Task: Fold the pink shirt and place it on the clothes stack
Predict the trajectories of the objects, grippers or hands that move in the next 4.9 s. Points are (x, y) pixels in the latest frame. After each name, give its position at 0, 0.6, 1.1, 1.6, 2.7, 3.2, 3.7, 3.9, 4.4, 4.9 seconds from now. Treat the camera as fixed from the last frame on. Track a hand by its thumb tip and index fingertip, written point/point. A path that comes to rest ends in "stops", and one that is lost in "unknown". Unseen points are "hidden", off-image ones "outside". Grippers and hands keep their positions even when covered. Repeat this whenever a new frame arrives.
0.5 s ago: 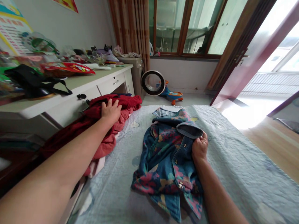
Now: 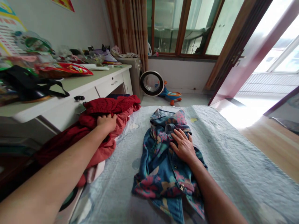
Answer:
blue floral shirt: (167, 159) (165, 156) (166, 156) (167, 158) (172, 159) (174, 160) (174, 161) (174, 163) stops
red garment bundle: (97, 123) (96, 120) (102, 126) (93, 126) (91, 137) stops
left hand: (119, 122)/(115, 116) (133, 111)/(134, 108) (121, 109)/(113, 106) (139, 128)/(140, 120) (151, 188)/(152, 169) (155, 190)/(158, 184) (152, 170)/(148, 173) (149, 171)/(150, 170) (160, 196)/(160, 184) (155, 172)/(157, 169)
right hand: (171, 143)/(170, 135) (172, 143)/(170, 135) (172, 143)/(170, 134) (172, 143)/(171, 134) (197, 162)/(197, 152) (205, 172)/(201, 152) (203, 172)/(202, 166) (188, 193)/(188, 194) (186, 179)/(184, 180) (183, 217)/(178, 183)

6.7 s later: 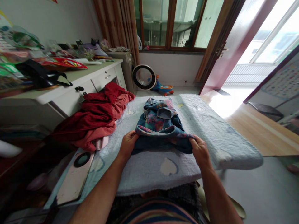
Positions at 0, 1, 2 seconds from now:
left hand: (140, 133)/(141, 133) (143, 144)/(144, 139) (152, 133)/(152, 132)
right hand: (189, 137)/(186, 141) (183, 142)/(181, 144) (191, 133)/(189, 134)

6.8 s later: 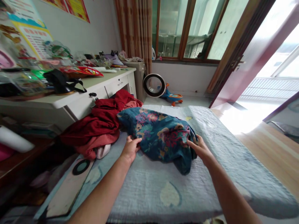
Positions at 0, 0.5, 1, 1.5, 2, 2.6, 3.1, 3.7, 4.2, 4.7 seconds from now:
blue floral shirt: (160, 134) (159, 137) (151, 154) (152, 155) (156, 157) (157, 157) (158, 157) (163, 153) (163, 158) (158, 158)
left hand: (143, 139)/(138, 135) (136, 135)/(135, 129) (114, 141)/(110, 134) (125, 143)/(128, 138) (121, 152)/(124, 149) (130, 137)/(138, 130) (134, 136)/(134, 137) (136, 120)/(139, 116) (142, 130)/(136, 117) (137, 132)/(134, 134)
right hand: (186, 140)/(192, 135) (198, 146)/(195, 137) (195, 155)/(196, 147) (187, 158)/(182, 151) (210, 161)/(203, 159) (178, 152)/(177, 143) (181, 130)/(180, 129) (195, 122)/(192, 119) (193, 139)/(191, 137) (168, 118)/(166, 114)

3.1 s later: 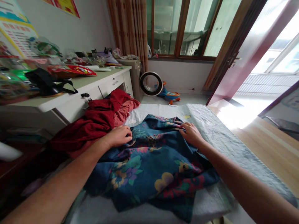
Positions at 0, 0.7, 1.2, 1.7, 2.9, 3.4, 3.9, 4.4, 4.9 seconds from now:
blue floral shirt: (156, 159) (162, 155) (162, 159) (157, 158) (166, 150) (165, 147) (169, 145) (167, 140) (167, 140)
left hand: (131, 138)/(131, 138) (133, 120)/(136, 116) (140, 131)/(133, 117) (134, 133)/(132, 136) (143, 120)/(140, 118) (139, 120)/(140, 117) unknown
right hand: (180, 129)/(178, 128) (194, 121)/(191, 117) (192, 138)/(190, 136) (166, 117)/(164, 113) (184, 113)/(184, 112) (184, 110)/(183, 110) (185, 118)/(186, 115) (177, 151)/(172, 142) (161, 181)/(157, 167)

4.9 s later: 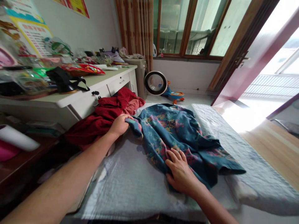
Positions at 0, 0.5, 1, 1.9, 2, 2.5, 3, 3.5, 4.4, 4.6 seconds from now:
blue floral shirt: (173, 138) (172, 141) (168, 145) (165, 136) (166, 135) (167, 134) (168, 133) (170, 137) (173, 143) (172, 142)
left hand: (128, 124)/(134, 120) (124, 120)/(129, 108) (137, 176)/(152, 166) (130, 143)/(130, 146) (131, 137)/(129, 140) (154, 149)/(160, 140) (162, 170)/(167, 150) (161, 160)/(164, 160) (185, 192)/(181, 193) (170, 168)/(167, 167)
right hand: (167, 177)/(163, 164) (146, 158)/(145, 159) (185, 153)/(183, 151) (219, 172)/(210, 157) (223, 163)/(214, 156) (207, 140)/(201, 131) (194, 164)/(191, 165) (190, 177)/(182, 164) (189, 192)/(182, 187) (186, 197)/(182, 194)

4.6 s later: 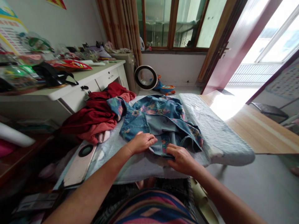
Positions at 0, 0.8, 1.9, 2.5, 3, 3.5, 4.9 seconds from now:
blue floral shirt: (158, 122) (159, 121) (151, 130) (153, 131) (153, 135) (151, 131) (153, 133)
left hand: (157, 141)/(155, 143) (135, 128)/(133, 131) (108, 140)/(113, 141) (114, 144)/(112, 145) (133, 115)/(130, 110) (129, 105)/(120, 95) (150, 120)/(148, 115)
right hand: (170, 160)/(166, 158) (164, 156)/(161, 153) (194, 145)/(190, 137) (210, 137)/(205, 138) (184, 119)/(186, 118) (170, 110)/(168, 108) unknown

